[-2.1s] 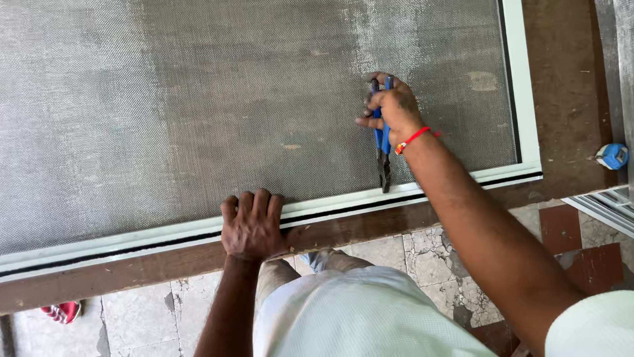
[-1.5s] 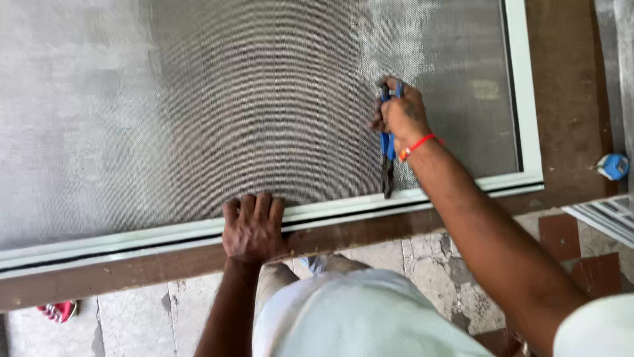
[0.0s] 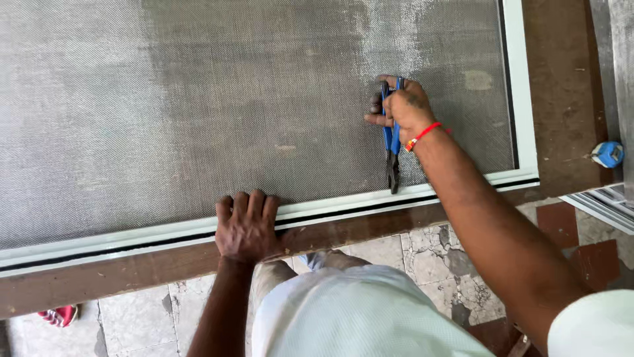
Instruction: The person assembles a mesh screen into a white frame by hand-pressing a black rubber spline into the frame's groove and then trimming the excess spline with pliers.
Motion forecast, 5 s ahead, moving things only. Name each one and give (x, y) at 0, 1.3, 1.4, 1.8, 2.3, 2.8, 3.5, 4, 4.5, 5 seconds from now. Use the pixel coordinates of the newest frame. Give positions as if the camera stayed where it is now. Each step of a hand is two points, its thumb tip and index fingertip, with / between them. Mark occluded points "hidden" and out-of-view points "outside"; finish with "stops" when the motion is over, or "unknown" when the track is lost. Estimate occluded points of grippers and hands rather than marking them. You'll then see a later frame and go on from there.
blue-handled pliers: (392, 140) (362, 146) (363, 142) (390, 137) (401, 140) (394, 137) (371, 139) (373, 139) (363, 138) (348, 139)
left hand: (299, 227)/(268, 203) (300, 228)/(272, 203) (298, 226)/(273, 203) (302, 229)/(269, 205) (305, 229)/(268, 212) (357, 227)/(340, 199) (361, 214)/(339, 195) (354, 214)/(335, 196) stops
right hand: (387, 104)/(378, 75) (356, 102)/(348, 81) (358, 106)/(352, 80) (386, 105)/(379, 71) (393, 106)/(387, 76) (392, 110)/(384, 74) (361, 106)/(358, 77) (366, 108)/(360, 81) (356, 107)/(347, 83) (336, 102)/(330, 84)

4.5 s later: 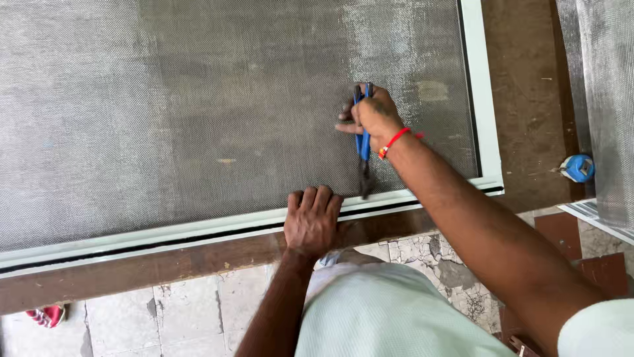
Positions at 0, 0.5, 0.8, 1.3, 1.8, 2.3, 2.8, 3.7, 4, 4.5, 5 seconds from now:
blue-handled pliers: (364, 145) (349, 146) (349, 142) (373, 143) (374, 149) (385, 140) (382, 137) (394, 141) (398, 142) (409, 141) (407, 139)
left hand: (354, 223)/(337, 201) (353, 223)/(335, 202) (349, 225)/(334, 203) (350, 223)/(332, 200) (346, 223)/(330, 198) (347, 223)/(327, 200) (343, 225)/(327, 201) (343, 228)/(321, 208) (342, 228)/(324, 207) (337, 229)/(321, 207) (336, 227)/(320, 208)
right hand: (357, 115)/(349, 92) (338, 110)/(332, 93) (343, 106)/(339, 94) (364, 111)/(355, 90) (365, 106)/(359, 90) (379, 110)/(370, 83) (379, 103)/(372, 83) (389, 107)/(379, 87) (396, 114)/(388, 88) (403, 113)/(395, 93) (404, 114)/(398, 78)

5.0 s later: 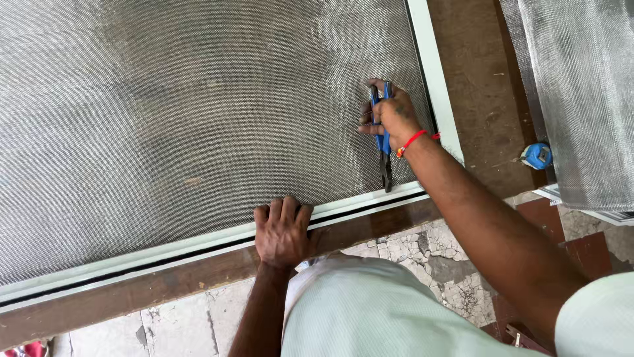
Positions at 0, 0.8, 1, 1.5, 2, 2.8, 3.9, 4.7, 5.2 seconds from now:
blue-handled pliers: (383, 140) (386, 141) (384, 142) (395, 141) (398, 139) (401, 137) (412, 140) (420, 135) (424, 136)
right hand: (377, 116)/(369, 82) (385, 115)/(375, 90) (378, 118)/(371, 90) (392, 117)/(381, 83) (392, 117)/(381, 80) (395, 113)/(387, 79) (408, 108)/(396, 88) (414, 113)/(398, 80) (421, 106)/(407, 77)

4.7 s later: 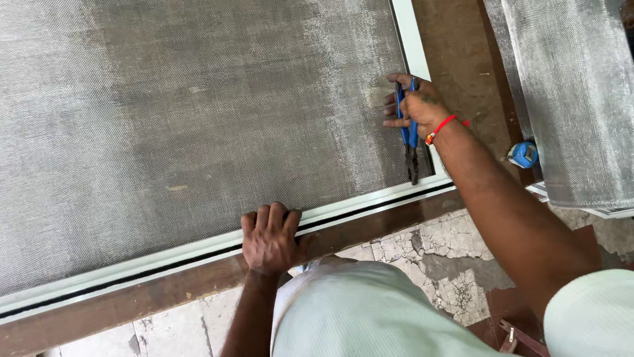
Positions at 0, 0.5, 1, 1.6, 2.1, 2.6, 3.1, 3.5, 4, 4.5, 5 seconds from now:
blue-handled pliers: (410, 134) (414, 134) (413, 132) (421, 130) (418, 129) (418, 134) (425, 132) (430, 134) (426, 134) (429, 135) (414, 140)
right hand: (404, 112)/(387, 79) (411, 105)/(396, 76) (406, 106)/(391, 78) (419, 101)/(404, 74) (415, 104)/(401, 78) (412, 111)/(400, 81) (422, 112)/(410, 79) (428, 100)/(417, 78) (425, 115)/(412, 81) (429, 113)/(419, 81) (411, 119)/(402, 85)

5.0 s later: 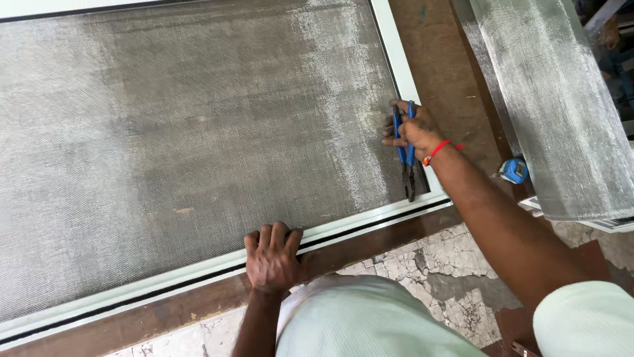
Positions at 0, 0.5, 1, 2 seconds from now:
blue-handled pliers: (407, 154) (403, 154) (380, 157) (358, 164)
right hand: (403, 135)/(393, 104) (396, 130)/(383, 106) (372, 133)/(358, 107) (354, 145)/(343, 107)

